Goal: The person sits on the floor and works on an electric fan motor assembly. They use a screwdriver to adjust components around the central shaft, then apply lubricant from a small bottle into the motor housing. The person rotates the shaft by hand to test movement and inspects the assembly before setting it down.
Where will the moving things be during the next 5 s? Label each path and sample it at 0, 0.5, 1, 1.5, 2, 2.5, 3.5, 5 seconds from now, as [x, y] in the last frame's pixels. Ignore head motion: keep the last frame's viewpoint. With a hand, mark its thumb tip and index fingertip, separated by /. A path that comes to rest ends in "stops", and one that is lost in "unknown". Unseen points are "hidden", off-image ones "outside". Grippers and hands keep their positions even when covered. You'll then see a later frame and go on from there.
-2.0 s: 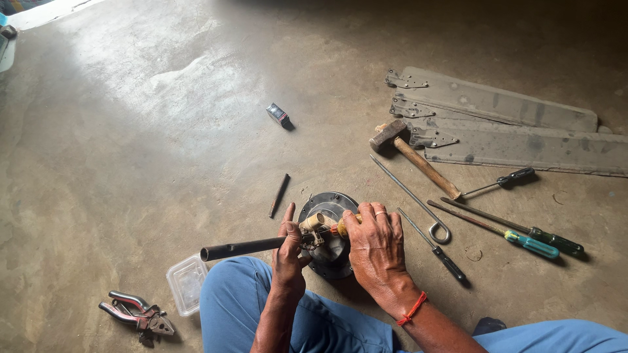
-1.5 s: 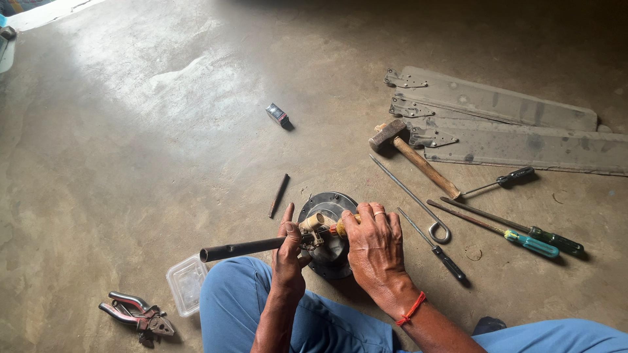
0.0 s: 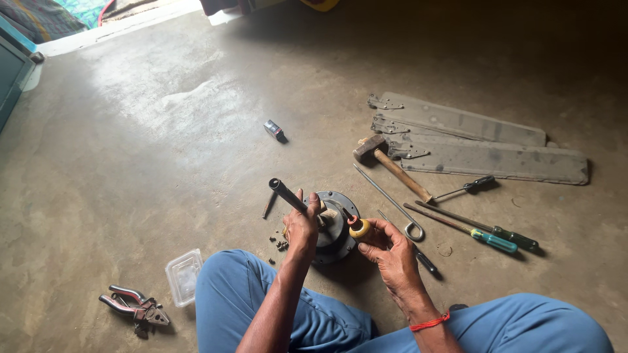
yellow oil bottle with red nozzle: [360, 229] [370, 239] [375, 243] [376, 246] [390, 226] [425, 209] [415, 216] [560, 217]
left hand: [313, 194]/[297, 193] [340, 191]/[313, 185] [342, 196]/[300, 187] [332, 211]/[297, 173] [351, 245]/[350, 222] [403, 245]/[399, 205] [407, 233]/[414, 205] [533, 230]/[549, 199]
right hand: [359, 247]/[363, 223] [366, 258]/[372, 235] [370, 261]/[377, 239] [370, 259]/[376, 238] [384, 234]/[392, 216] [417, 213]/[432, 199] [409, 232]/[418, 204] [553, 223]/[586, 208]

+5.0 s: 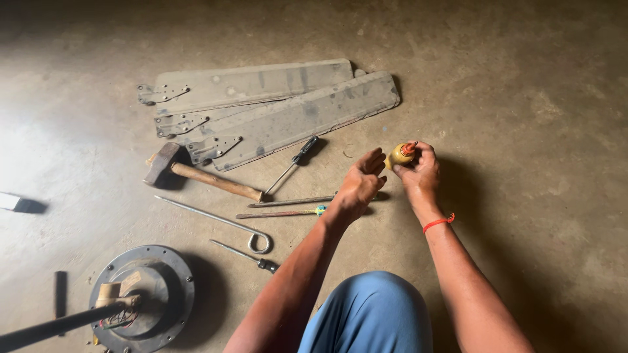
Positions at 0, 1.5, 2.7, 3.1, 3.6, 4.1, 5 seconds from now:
black fan motor with downrod: [140, 299] [140, 299] [165, 307] [159, 315] [178, 302] [147, 307] outside
yellow oil bottle with red nozzle: [401, 155] hidden [400, 179] stops
left hand: [377, 187]/[381, 148] [221, 293]/[216, 272] [146, 257]/[157, 245] [125, 261]/[140, 254] [64, 263]/[90, 262] [52, 234]/[80, 235] outside/[28, 290]
right hand: [394, 168]/[411, 143] [236, 255]/[239, 253] [243, 268]/[242, 259] [238, 257]/[241, 251] [226, 251]/[232, 231] [264, 288]/[272, 274] [257, 269]/[257, 262]

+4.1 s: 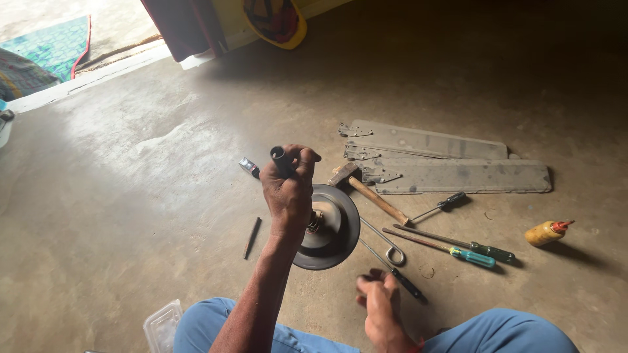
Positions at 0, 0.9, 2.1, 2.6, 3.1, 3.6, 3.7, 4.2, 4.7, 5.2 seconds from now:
black fan motor with downrod: [322, 227] [299, 252] [293, 254] [295, 254] [294, 255] [303, 254] [303, 253] [299, 244] [300, 247] [296, 249]
left hand: [308, 150]/[317, 158] [288, 161]/[297, 172] [284, 168]/[292, 179] [285, 169]/[293, 180] [287, 171]/[295, 184] [296, 177]/[302, 188] [297, 174]/[303, 183] [285, 168]/[292, 178] [295, 169]/[303, 181] [293, 172]/[301, 183]
right hand: [361, 279]/[369, 273] [361, 261]/[363, 255] [352, 263]/[351, 260] [351, 264]/[350, 259] [350, 261]/[350, 256] [339, 213]/[335, 221] [337, 231]/[341, 217] [348, 280]/[350, 268] [362, 258]/[360, 252] [362, 255]/[358, 253]

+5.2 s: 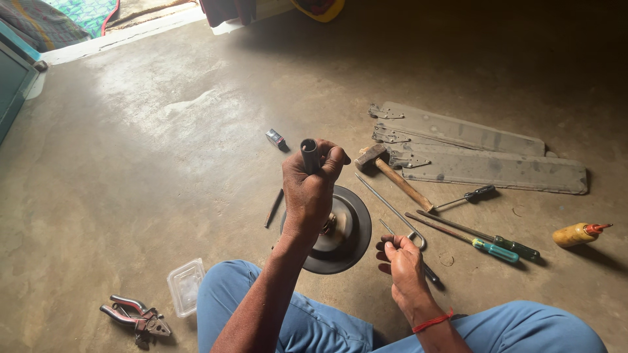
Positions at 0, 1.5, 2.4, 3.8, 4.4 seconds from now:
black fan motor with downrod: [331, 228] [329, 233] [331, 236] [323, 241] [327, 245]
left hand: [340, 149]/[346, 162] [348, 163]/[351, 177] [362, 178]/[358, 193] [353, 186]/[351, 200] [354, 187]/[351, 202]
right hand: [388, 244]/[383, 241] [384, 248]/[381, 247] [389, 248]/[386, 246] [375, 252]/[374, 252] [371, 247]/[368, 248]

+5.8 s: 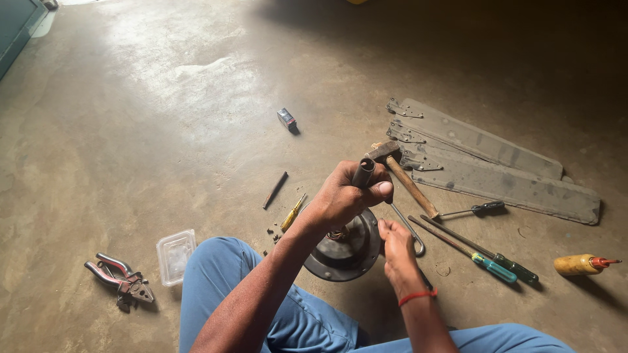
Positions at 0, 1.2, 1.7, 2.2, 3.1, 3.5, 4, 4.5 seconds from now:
black fan motor with downrod: [341, 240] [353, 210] [352, 214] [354, 218] [363, 226] [369, 230] [371, 232] [373, 233]
left hand: [392, 186]/[384, 198] [373, 139]/[376, 151] [374, 144]/[375, 158] [369, 146]/[372, 159] [364, 146]/[365, 159] stops
right hand: [381, 220]/[376, 222] [373, 267]/[374, 267] [369, 266]/[371, 267] [370, 265]/[371, 265] stops

